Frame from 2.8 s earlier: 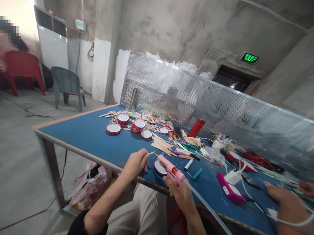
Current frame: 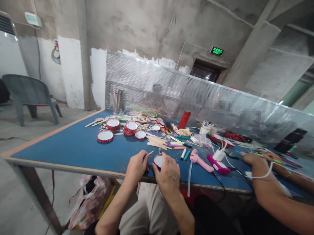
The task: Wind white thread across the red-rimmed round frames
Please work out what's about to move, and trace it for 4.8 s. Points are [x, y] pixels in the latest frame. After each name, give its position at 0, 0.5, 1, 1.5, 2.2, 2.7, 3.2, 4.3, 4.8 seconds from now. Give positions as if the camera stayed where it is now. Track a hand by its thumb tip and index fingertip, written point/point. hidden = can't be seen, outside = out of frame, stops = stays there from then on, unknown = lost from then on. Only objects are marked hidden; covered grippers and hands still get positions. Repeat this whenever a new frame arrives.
red-rimmed round frame with handle: [160, 162] [160, 162] [164, 163] [160, 169] [159, 169] [159, 170] [158, 170] [157, 170] [155, 169]
right hand: [155, 163]/[162, 154] [155, 161]/[166, 150] [158, 164]/[170, 150] [157, 174]/[165, 153] [155, 174]/[163, 153] [154, 174]/[162, 153] [153, 175]/[162, 154] [167, 152]/[163, 149] [155, 148]/[153, 145]

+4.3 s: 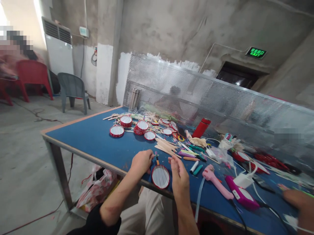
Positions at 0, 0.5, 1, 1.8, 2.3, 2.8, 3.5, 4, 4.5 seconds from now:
right hand: [174, 160]/[171, 156] [162, 153]/[160, 149] [158, 155]/[158, 149] [159, 154]/[158, 148] [160, 156]/[158, 148] stops

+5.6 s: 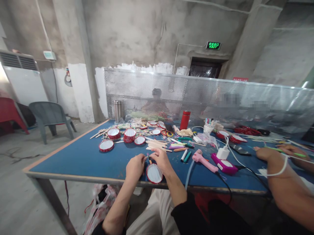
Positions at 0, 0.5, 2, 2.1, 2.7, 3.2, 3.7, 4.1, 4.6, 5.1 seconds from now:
right hand: [151, 156]/[150, 150] [151, 156]/[149, 150] [155, 151]/[154, 148] [157, 153]/[155, 151] [149, 184]/[153, 161] [149, 181]/[153, 161] [150, 181]/[154, 161] [148, 181]/[153, 162] [147, 183]/[154, 162] [145, 182]/[153, 162]

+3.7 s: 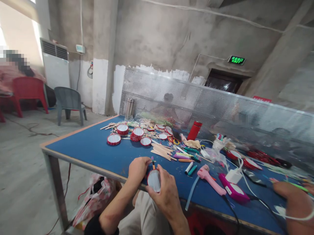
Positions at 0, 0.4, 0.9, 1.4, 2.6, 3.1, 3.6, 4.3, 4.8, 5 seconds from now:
left hand: [150, 160]/[150, 166] [149, 161]/[150, 166] [150, 161]/[150, 167] [149, 161]/[150, 167] [150, 162]/[150, 165] [150, 162]/[149, 167] [148, 162]/[147, 169] [144, 163]/[148, 163] [143, 167]/[150, 165] [143, 168]/[150, 165]
right hand: [150, 186]/[158, 166] [149, 185]/[158, 166] [148, 187]/[158, 167] [146, 186]/[157, 166] [147, 186]/[157, 167] [146, 186]/[157, 167] [146, 185]/[157, 166] [147, 186]/[157, 167] [162, 167]/[160, 159] [161, 169]/[158, 158]

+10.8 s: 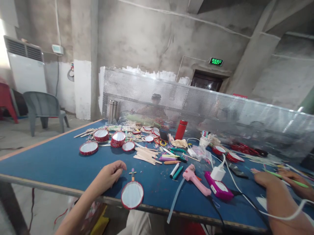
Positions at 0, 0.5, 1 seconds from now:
left hand: [122, 170]/[124, 171] [123, 165]/[122, 170] [127, 167]/[117, 175]

